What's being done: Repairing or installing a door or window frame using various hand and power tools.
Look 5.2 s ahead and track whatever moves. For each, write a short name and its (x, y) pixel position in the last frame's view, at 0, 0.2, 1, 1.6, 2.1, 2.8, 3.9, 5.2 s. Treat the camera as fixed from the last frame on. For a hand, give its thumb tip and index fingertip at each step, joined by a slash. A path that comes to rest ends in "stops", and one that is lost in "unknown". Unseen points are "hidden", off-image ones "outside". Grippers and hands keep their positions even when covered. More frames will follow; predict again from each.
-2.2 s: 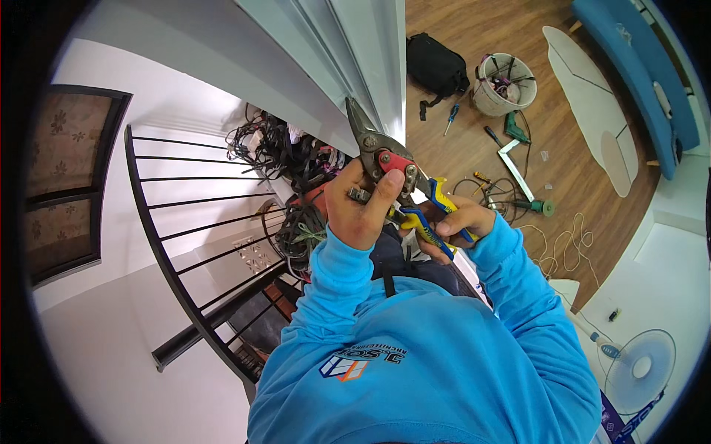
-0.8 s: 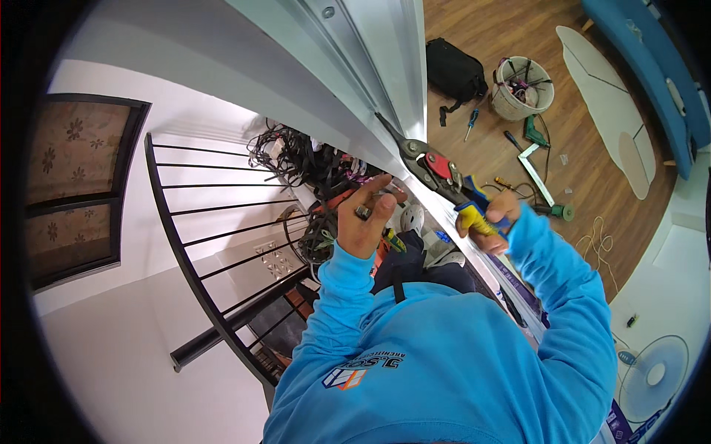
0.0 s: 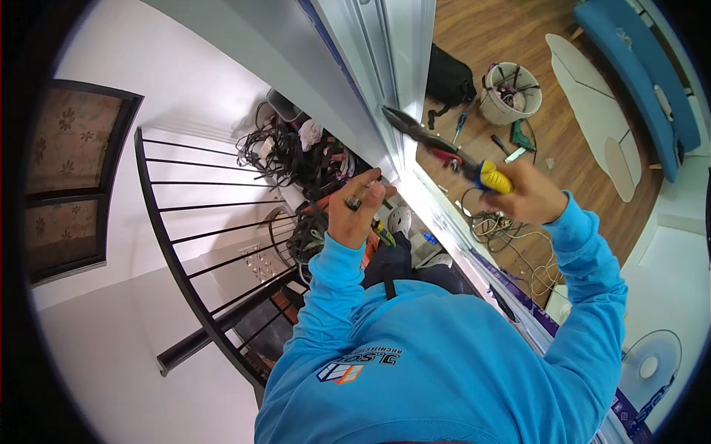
tin snips with yellow and blue handles: (450, 155) (441, 166) (470, 140) (453, 209) (430, 187) (475, 217) (479, 183) (479, 183)
pliers with yellow and green handles: (369, 218) (384, 211) (403, 213) (388, 223) (396, 216) (391, 256) (425, 209) (421, 143)
left hand: (379, 186)/(378, 172) (407, 186)/(401, 169) (427, 191)/(420, 172) (409, 195)/(403, 185) (421, 190)/(417, 174) (399, 248)/(395, 241) (447, 175)/(436, 174) (415, 130)/(419, 142)
right hand: (489, 203)/(489, 193) (470, 221)/(476, 217) (514, 184)/(511, 166) (482, 251)/(479, 246) (462, 253)/(432, 217) (464, 224)/(463, 227) (418, 262)/(409, 243) (461, 195)/(451, 181)

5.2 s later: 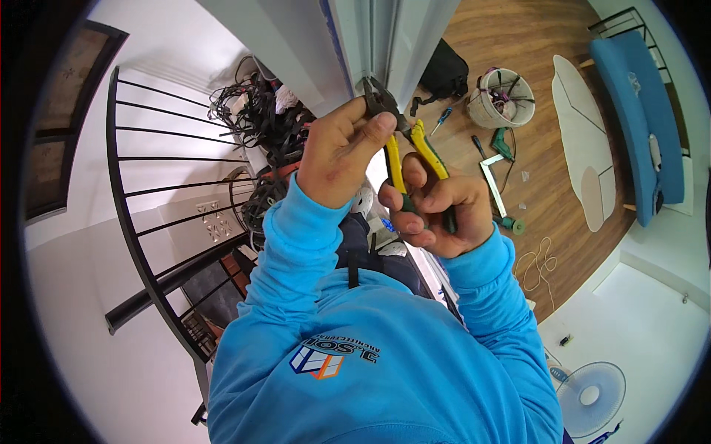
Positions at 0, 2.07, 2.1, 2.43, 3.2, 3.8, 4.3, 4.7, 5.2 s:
pliers with yellow and green handles: (400, 131) (446, 174) (448, 178) (404, 175) (400, 126) (392, 127) (392, 129) (394, 128) (393, 154)
left hand: (396, 115)/(398, 129) (357, 142)/(376, 149) (358, 141)/(377, 149) (376, 153)/(395, 161) (394, 117)/(399, 127) (391, 113)/(399, 123) (391, 119)/(396, 128) (388, 115)/(396, 125) (391, 144)/(399, 144)
right hand: (435, 200)/(426, 181) (472, 238)/(460, 218) (472, 244)/(462, 225) (428, 248)/(389, 194) (456, 189)/(410, 153) (442, 193)/(404, 154) (445, 191)/(405, 158) (442, 194)/(399, 151) (429, 210)/(386, 170)

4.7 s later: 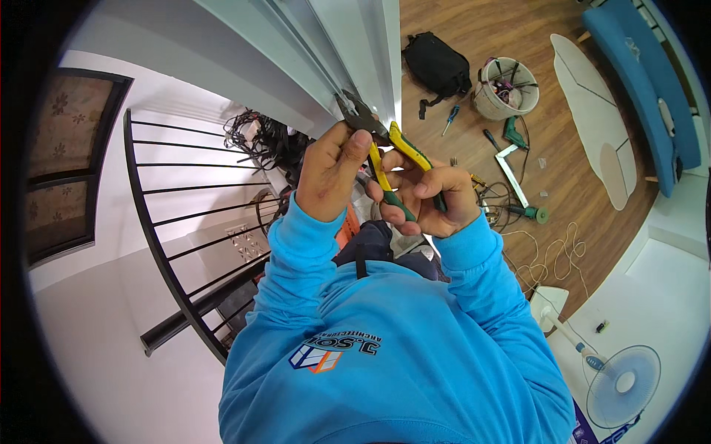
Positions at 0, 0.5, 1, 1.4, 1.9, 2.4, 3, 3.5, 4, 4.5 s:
pliers with yellow and green handles: (380, 137) (386, 160) (433, 224) (439, 194) (435, 145) stops
left hand: (362, 128)/(377, 134) (374, 152)/(387, 150) (362, 261)/(352, 245) (367, 239)/(364, 218) (364, 233)/(362, 216) (378, 239)/(374, 225) (379, 218)/(375, 208) (439, 152)/(435, 146) (461, 163)/(458, 160) (484, 209)/(476, 208)
right hand: (425, 191)/(380, 157) (422, 208)/(379, 176) (428, 229)/(424, 235) (435, 196)/(438, 201) (422, 179)/(426, 178) (444, 246)/(447, 246) (452, 245)/(457, 245) (461, 220)/(460, 222) (478, 213)/(476, 221) (483, 206)/(476, 212)

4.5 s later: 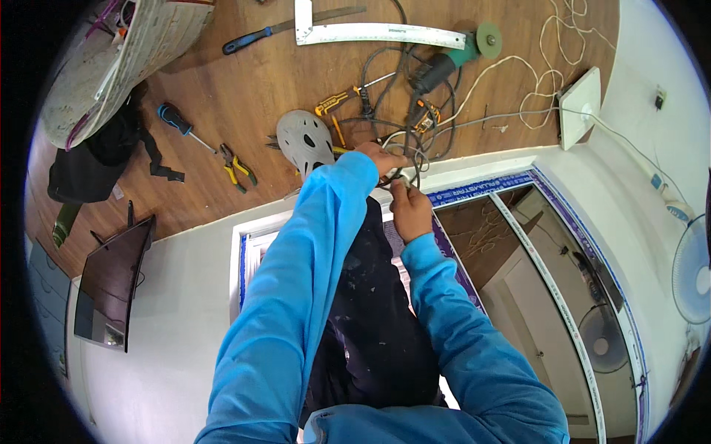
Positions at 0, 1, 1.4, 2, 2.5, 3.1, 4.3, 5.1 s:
white extension cord socket: (392, 170) (371, 169) (336, 141) (338, 131) (347, 127) (372, 132) (338, 114) (338, 114)
black power plug: (366, 104) (366, 104) (370, 99) (357, 118) (363, 124) (385, 124) (361, 88) (361, 88)
left hand: (401, 162)/(389, 167) (370, 162)/(359, 156) (315, 139)/(319, 141) (324, 127)/(321, 121) (336, 129)/(332, 118) (363, 120)/(371, 119) (312, 182)/(321, 185) (337, 377)/(317, 364)
right hand: (396, 182)/(397, 197) (412, 184)/(420, 192) (368, 98)/(375, 83) (366, 114)/(372, 104) (373, 122)/(379, 111) (387, 116)/(392, 106) outside outside

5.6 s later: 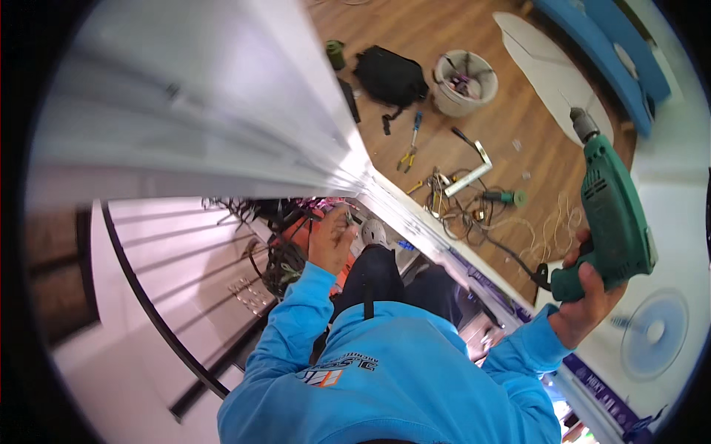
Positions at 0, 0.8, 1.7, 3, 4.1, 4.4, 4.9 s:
green electric drill: (611, 211) (504, 229) (503, 240) stops
small metal latch piece: hidden (291, 186) (269, 142) (259, 145) stops
left hand: (353, 228)/(345, 209) (310, 180)/(267, 185) (280, 150)/(268, 151) (277, 151)/(262, 152) (275, 150)/(270, 154) (278, 142)/(267, 147) (281, 148)/(267, 153)
right hand: (591, 265)/(609, 223) (489, 282)/(506, 235) (489, 291)/(505, 246) stops

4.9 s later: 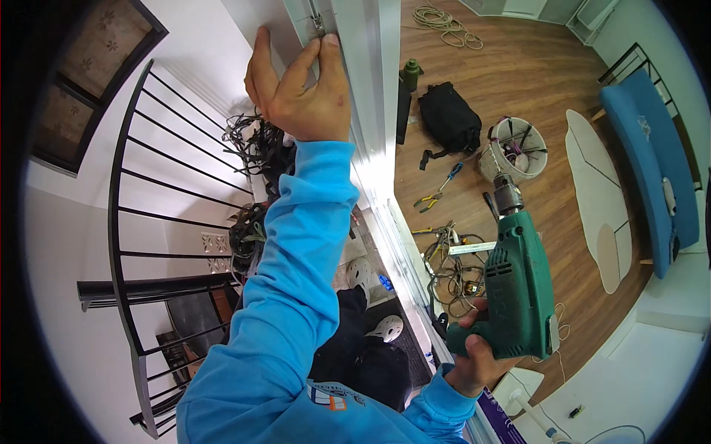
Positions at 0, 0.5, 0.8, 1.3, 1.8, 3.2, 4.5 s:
green electric drill: (520, 283) (518, 287) (516, 294) (514, 294) (515, 293) (455, 257) (411, 201)
small metal latch piece: (319, 27) (316, 26) (318, 27) (319, 28) (319, 28) (325, 38) (325, 40)
left hand: (332, 44)/(317, 41) (331, 46)/(318, 45) (341, 43)/(318, 48) (336, 43)/(320, 47) (331, 46)/(323, 53) (337, 52)/(325, 55) (332, 54)/(325, 62)
right hand: (477, 334)/(513, 295) (473, 338)/(510, 298) (464, 345)/(502, 304) (461, 347)/(499, 306) (463, 345)/(499, 305) (420, 300)/(465, 273) (373, 265)/(456, 210)

